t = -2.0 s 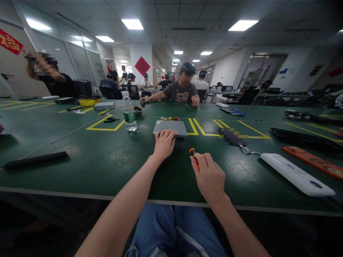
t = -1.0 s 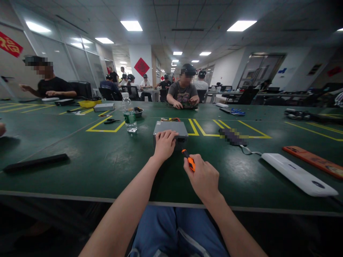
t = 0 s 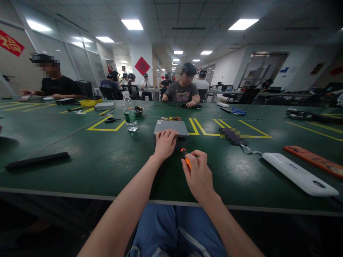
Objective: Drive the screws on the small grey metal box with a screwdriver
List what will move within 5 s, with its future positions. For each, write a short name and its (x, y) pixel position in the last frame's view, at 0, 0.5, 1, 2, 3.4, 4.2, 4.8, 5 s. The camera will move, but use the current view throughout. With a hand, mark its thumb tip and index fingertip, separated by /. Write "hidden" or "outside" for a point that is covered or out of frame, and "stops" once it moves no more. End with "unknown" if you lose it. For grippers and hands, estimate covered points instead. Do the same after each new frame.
right hand: (186, 160)/(185, 157) (179, 166)/(175, 166) (185, 167)/(181, 161) (182, 161)/(186, 162) (182, 160)/(183, 156) stops

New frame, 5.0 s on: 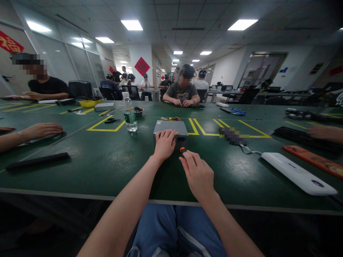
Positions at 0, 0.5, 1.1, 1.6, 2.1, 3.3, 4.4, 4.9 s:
orange and black screwdriver: (183, 151) (182, 153) (186, 153) (194, 154) stops
right hand: (182, 159)/(183, 154) (180, 159)/(184, 156) (187, 159)/(190, 159) (194, 160)/(198, 159) (194, 160)/(197, 159) (192, 161)/(197, 158) (194, 162)/(191, 156) (195, 162)/(194, 157)

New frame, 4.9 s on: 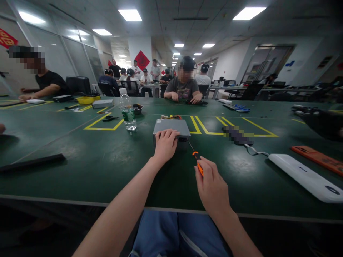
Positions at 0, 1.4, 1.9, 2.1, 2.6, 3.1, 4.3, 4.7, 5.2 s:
right hand: (198, 167)/(198, 161) (198, 165)/(199, 161) (200, 163)/(202, 161) (197, 162)/(202, 162) (200, 162)/(202, 158) (195, 165)/(198, 161) (194, 178)/(192, 170) (200, 169)/(193, 167) (196, 164)/(197, 163)

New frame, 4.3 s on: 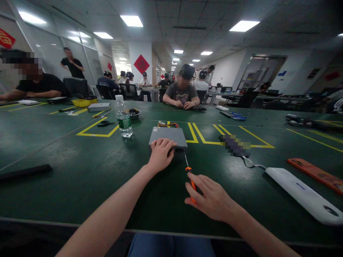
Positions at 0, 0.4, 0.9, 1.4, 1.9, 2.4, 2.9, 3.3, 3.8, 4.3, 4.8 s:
orange and black screwdriver: (189, 172) (191, 169) (194, 170) (193, 168) (189, 170) (192, 170) (183, 171) (180, 170) (179, 171) stops
right hand: (189, 197)/(187, 187) (195, 186)/(188, 184) (192, 180)/(193, 180) (191, 189)/(192, 182) (191, 198)/(184, 184) (189, 185)/(189, 183) (184, 185)/(182, 184) (179, 197)/(177, 183) (181, 202)/(178, 186) (178, 204)/(179, 191) (178, 202)/(177, 193)

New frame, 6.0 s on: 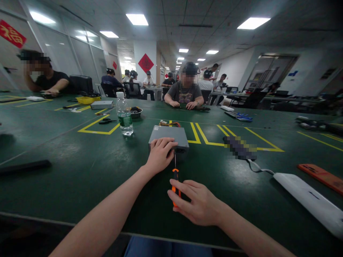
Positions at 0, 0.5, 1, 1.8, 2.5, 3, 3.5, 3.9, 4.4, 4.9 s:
orange and black screwdriver: (176, 173) (176, 173) (177, 173) (176, 173) (178, 173) (179, 173) (179, 173) (181, 172) (180, 172) (192, 173)
right hand: (176, 207)/(171, 195) (176, 206)/(172, 194) (177, 205)/(173, 193) (176, 208)/(172, 191) (178, 206)/(178, 193) (181, 205)/(180, 194) (179, 204)/(178, 193) (180, 203)/(179, 188) (179, 206)/(179, 188) (195, 200)/(191, 188)

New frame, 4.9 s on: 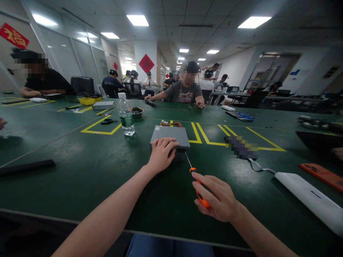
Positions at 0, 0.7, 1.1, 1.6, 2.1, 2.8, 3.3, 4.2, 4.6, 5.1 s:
right hand: (197, 199)/(193, 187) (199, 193)/(194, 184) (199, 190)/(194, 185) (202, 199)/(196, 187) (200, 202)/(193, 188) (200, 198)/(195, 188) (196, 185)/(198, 186) (202, 186)/(197, 186) (201, 183)/(198, 185) (199, 182)/(198, 183)

